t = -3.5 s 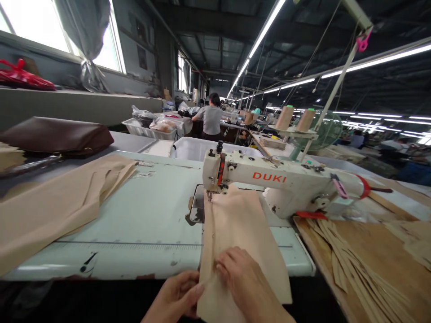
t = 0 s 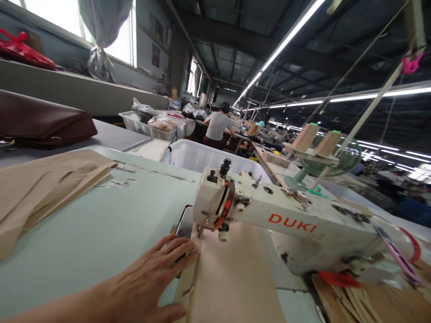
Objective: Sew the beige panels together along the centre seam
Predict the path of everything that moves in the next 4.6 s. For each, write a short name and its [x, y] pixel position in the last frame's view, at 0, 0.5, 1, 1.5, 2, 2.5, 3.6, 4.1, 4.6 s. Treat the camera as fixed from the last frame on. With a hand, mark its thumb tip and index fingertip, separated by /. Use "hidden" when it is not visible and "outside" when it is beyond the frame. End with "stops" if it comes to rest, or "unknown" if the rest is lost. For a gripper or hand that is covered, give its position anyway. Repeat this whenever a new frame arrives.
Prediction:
beige panel with zipper: [232, 278] [230, 276] [234, 279] [234, 293] [231, 294] [234, 274] [233, 243] [233, 243] [227, 282]
left hand: [179, 315]/[201, 259] [180, 300]/[202, 255] [187, 284]/[199, 264] [175, 320]/[201, 297] outside/[199, 302] outside/[200, 291] [187, 285]/[206, 242] [189, 286]/[205, 245] [185, 268]/[200, 245]

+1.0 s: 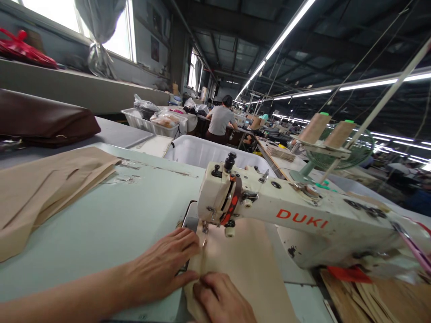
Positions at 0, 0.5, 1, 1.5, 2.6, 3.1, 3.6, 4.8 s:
beige panel with zipper: [241, 274] [241, 287] [238, 288] [241, 269] [239, 238] [239, 238] [234, 276] [248, 274]
left hand: [194, 278]/[206, 258] [184, 313]/[209, 291] outside/[207, 296] outside/[207, 285] [194, 279]/[211, 237] [197, 279]/[211, 240] [192, 263]/[206, 240] [192, 280]/[208, 238]

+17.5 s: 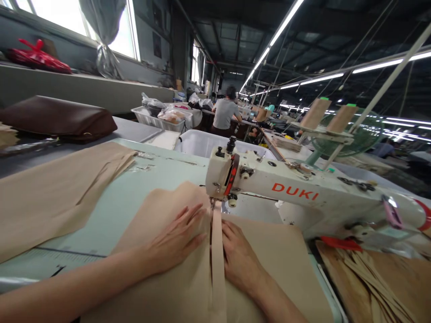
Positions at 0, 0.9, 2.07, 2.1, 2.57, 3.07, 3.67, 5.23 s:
beige panel with zipper: [268, 265] [263, 271] [258, 242] [258, 242] [259, 251] [260, 264] [262, 284] [272, 278]
beige panel with slit: [168, 256] [163, 264] [172, 230] [173, 229] [170, 234] [160, 267] [126, 303] [149, 296]
left hand: [205, 236]/[208, 213] [203, 243]/[212, 222] [205, 239]/[216, 216] [205, 239]/[215, 215] [207, 237]/[216, 215] outside [180, 307]/[193, 270] outside
right hand: [217, 247]/[205, 232] [216, 247]/[206, 230] [220, 227]/[212, 212] stops

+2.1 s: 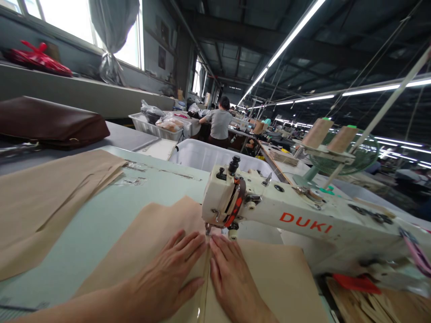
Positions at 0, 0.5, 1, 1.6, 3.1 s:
beige panel with zipper: [263, 284] [264, 298] [267, 320] outside outside
beige panel with slit: [158, 266] [154, 273] outside outside outside
left hand: [198, 278]/[212, 246] [200, 275]/[213, 245] outside outside outside

